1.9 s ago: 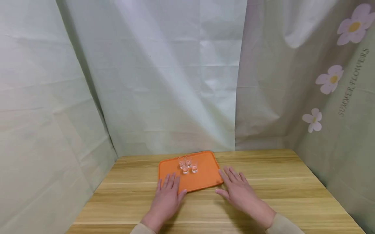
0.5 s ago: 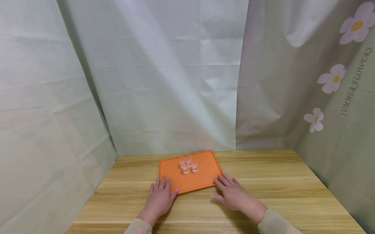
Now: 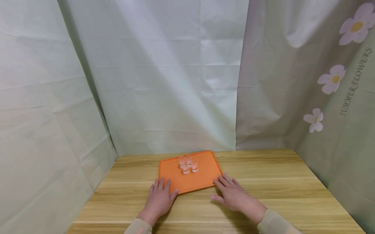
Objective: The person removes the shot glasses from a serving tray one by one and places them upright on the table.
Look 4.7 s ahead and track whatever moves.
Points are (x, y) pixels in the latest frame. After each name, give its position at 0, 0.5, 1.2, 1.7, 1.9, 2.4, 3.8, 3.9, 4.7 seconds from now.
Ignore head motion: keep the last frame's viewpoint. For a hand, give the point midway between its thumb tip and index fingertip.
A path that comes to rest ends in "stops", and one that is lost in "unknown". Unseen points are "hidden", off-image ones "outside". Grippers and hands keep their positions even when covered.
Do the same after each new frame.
orange serving tray: (190, 172) (190, 172) (191, 173) (193, 174) (194, 175) (197, 176) (204, 178) stops
left hand: (167, 186) (168, 186) (168, 187) (168, 187) (169, 187) (171, 188) (178, 189) unknown
right hand: (206, 190) (206, 191) (207, 195) (209, 198) (210, 200) (212, 204) (221, 208) stops

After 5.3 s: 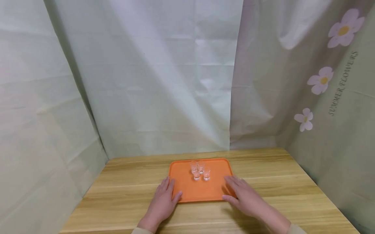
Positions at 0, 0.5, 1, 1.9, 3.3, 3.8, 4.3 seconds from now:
clear shot glass: (207, 175) (207, 175) (207, 175) (206, 176) (226, 175) (239, 171) (243, 170)
left hand: (171, 187) (168, 186) (166, 186) (166, 187) (162, 187) stops
right hand: (217, 188) (208, 173) (204, 171) (199, 174) (220, 171) (233, 169) (238, 167)

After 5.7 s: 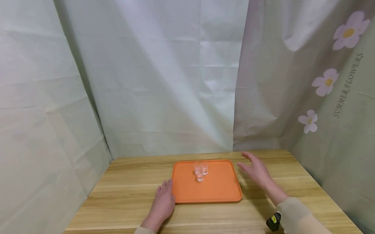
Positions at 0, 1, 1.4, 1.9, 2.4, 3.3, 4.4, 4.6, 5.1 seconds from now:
clear shot glass: (205, 169) (205, 169) (205, 169) (205, 168) (206, 168) (223, 171) (255, 163) (258, 165) (259, 169)
right hand: (234, 158) (204, 167) (200, 167) (197, 169) (198, 170) (215, 170) (248, 161) (251, 162) (253, 166)

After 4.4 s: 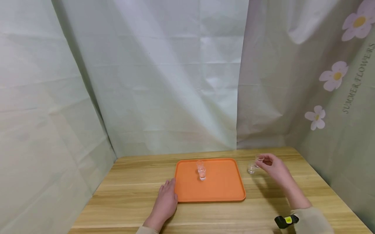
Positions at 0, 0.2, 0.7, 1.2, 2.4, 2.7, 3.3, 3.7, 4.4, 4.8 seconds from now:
right hand: (251, 160) (255, 161) (257, 165) (254, 166) (250, 157) (235, 158) (209, 168) (200, 171) (196, 174) (195, 174)

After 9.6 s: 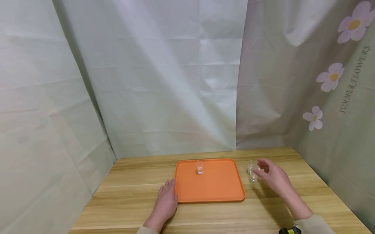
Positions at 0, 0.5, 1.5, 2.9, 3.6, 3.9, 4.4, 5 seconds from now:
clear shot glass: (200, 168) (200, 168) (200, 168) (201, 168) (202, 168) (204, 169) (213, 168) (228, 169)
right hand: (249, 166) (229, 163) (199, 166) (192, 168) (194, 169) (196, 168) (204, 168) (219, 169)

